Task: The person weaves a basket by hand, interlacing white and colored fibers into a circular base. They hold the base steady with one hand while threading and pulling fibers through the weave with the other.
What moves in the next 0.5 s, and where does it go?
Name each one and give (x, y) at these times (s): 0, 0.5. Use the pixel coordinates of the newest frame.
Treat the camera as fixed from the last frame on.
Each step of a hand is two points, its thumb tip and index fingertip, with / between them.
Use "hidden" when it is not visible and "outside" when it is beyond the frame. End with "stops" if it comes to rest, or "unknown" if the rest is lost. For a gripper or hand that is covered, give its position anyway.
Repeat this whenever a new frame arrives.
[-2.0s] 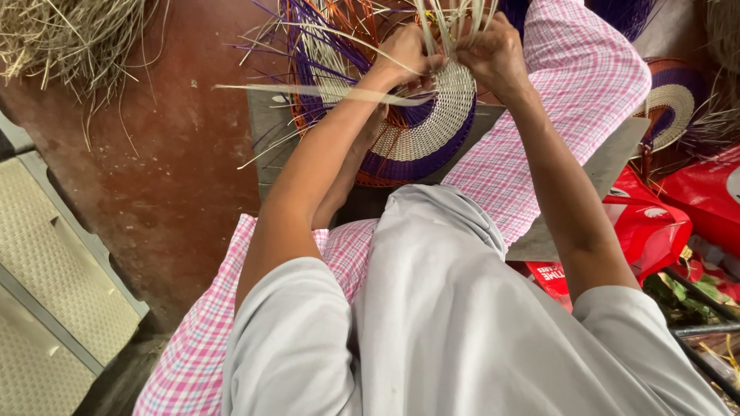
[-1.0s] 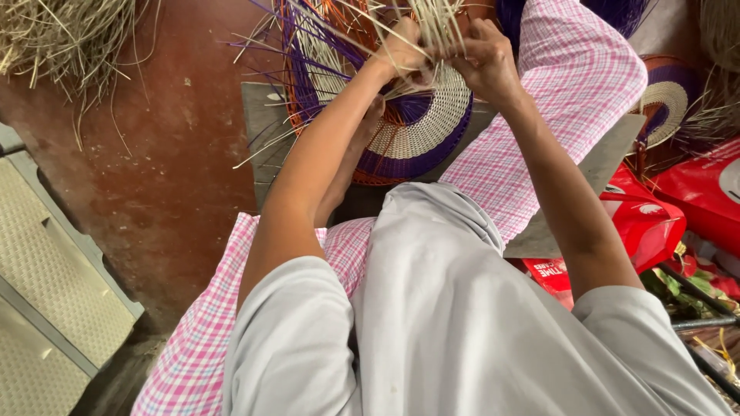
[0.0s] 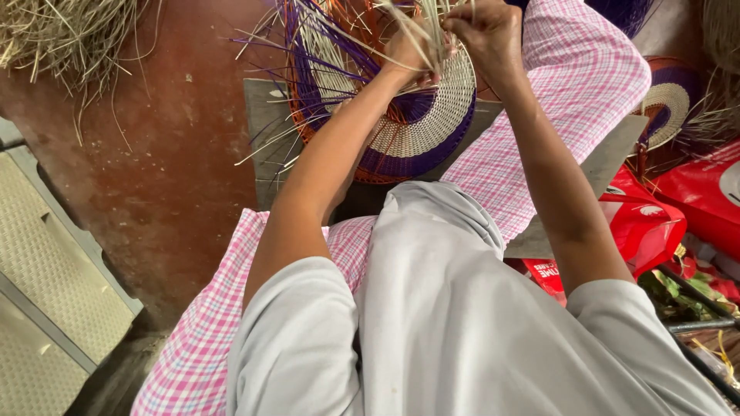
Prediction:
right hand: (445, 20)/(444, 23) (462, 37)/(464, 42)

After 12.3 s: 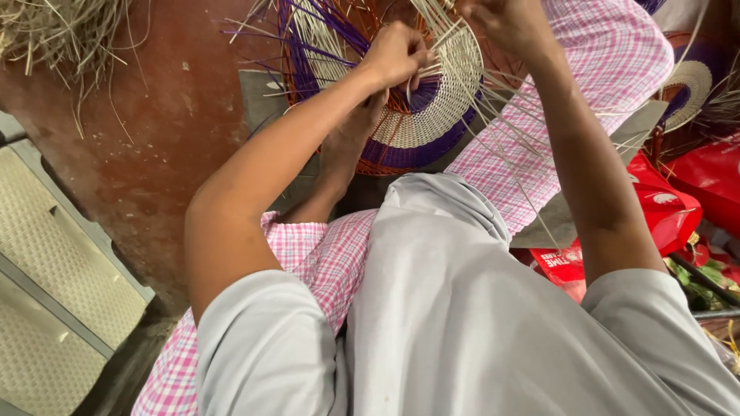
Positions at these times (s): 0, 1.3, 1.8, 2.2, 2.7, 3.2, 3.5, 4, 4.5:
partly woven basket with loose white, purple and orange fibers: (388, 84) (383, 78) (384, 81) (387, 81) (390, 76) (391, 72) (387, 70) stops
left hand: (433, 56)/(426, 69) (423, 31)/(411, 28) (425, 36)/(416, 44) (406, 46)/(420, 48) (429, 48)/(432, 42) (407, 65)/(419, 52) (361, 70)/(369, 84) (361, 116)/(369, 97) (355, 109)/(354, 115)
right hand: (459, 10)/(464, 3) (437, 46)/(432, 44) (432, 45)/(434, 48) (474, 14)/(463, 17) (478, 29)/(466, 8) (483, 41)/(473, 18) (482, 33)/(471, 14) unknown

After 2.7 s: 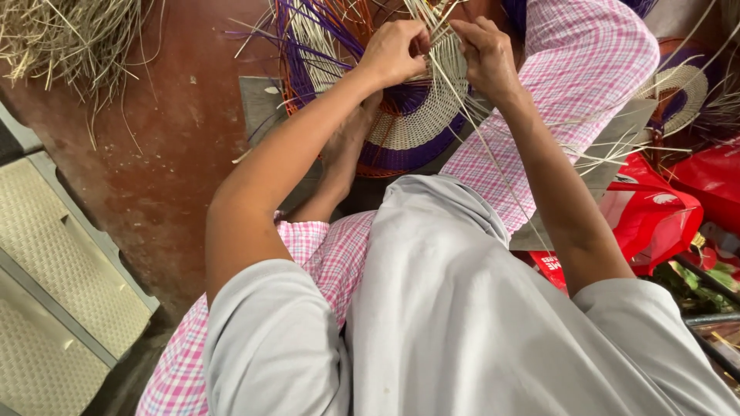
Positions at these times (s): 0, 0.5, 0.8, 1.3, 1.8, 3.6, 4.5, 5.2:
left hand: (421, 60)/(423, 54) (401, 76)/(412, 64) (357, 81)/(365, 95) (359, 124)/(365, 106) (352, 117)/(352, 124) (441, 24)/(419, 37) outside/(419, 25) (428, 37)/(426, 43)

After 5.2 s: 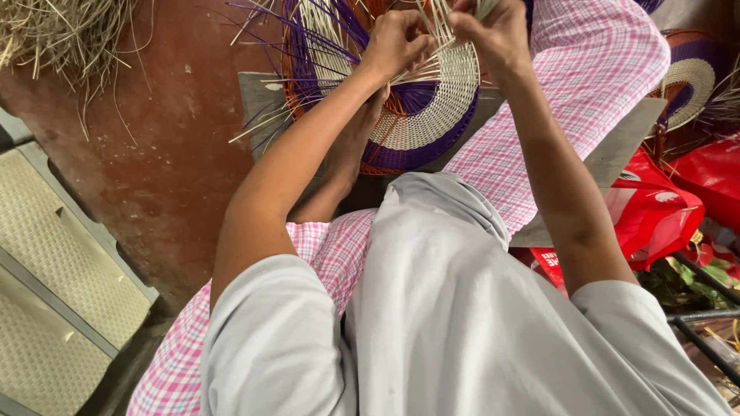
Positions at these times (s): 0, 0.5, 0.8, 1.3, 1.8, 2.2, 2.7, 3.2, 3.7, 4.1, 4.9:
left hand: (433, 37)/(431, 43) (436, 37)/(430, 48) (433, 45)/(429, 60) (443, 40)/(435, 50) (440, 46)/(431, 41) (439, 41)/(434, 51) (440, 45)/(426, 48) (445, 46)/(421, 41) (438, 39)/(429, 45) (452, 30)/(438, 40) (449, 41)/(432, 40)
right hand: (446, 19)/(456, 22) (432, 60)/(435, 46) (445, 23)/(445, 30) (442, 56)/(444, 50) (439, 53)/(439, 41) (442, 10)/(469, 32) (458, 29)/(461, 37) (455, 27)/(457, 29) (456, 29)/(459, 27) (454, 37)/(456, 36) (473, 38)/(472, 35)

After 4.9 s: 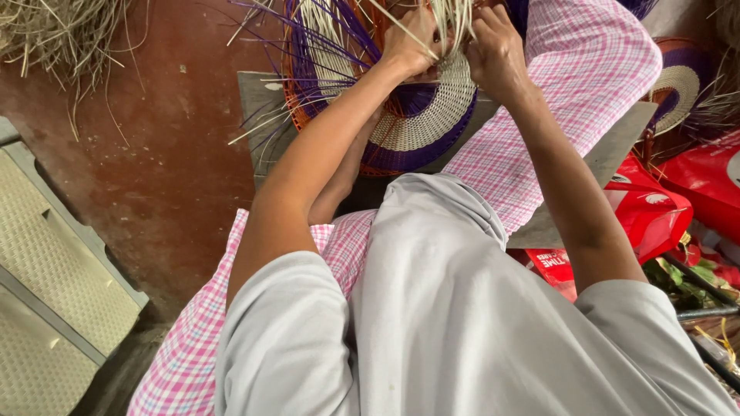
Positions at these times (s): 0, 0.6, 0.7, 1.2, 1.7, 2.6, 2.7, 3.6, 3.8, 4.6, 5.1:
partly woven basket with loose white, purple and orange fibers: (386, 86) (387, 83) (386, 85) (386, 83) (387, 86) (390, 95) (393, 94) (406, 95) stops
left hand: (444, 45)/(429, 45) (430, 40)/(428, 41) (439, 48)/(438, 45) (448, 37)/(444, 46) (448, 36)/(447, 42) outside outside (468, 43)/(443, 67) (450, 42)/(440, 53) (491, 22)/(485, 12) (472, 36)/(464, 29)
right hand: (469, 43)/(469, 40) (459, 41)/(463, 35) (469, 31)/(466, 34) (460, 32)/(465, 33) (458, 36)/(462, 38) (476, 125)/(474, 128) (515, 149)/(506, 163) (501, 66)/(498, 57) (483, 58)/(476, 43) (483, 51)/(481, 43) (476, 55)/(478, 51)

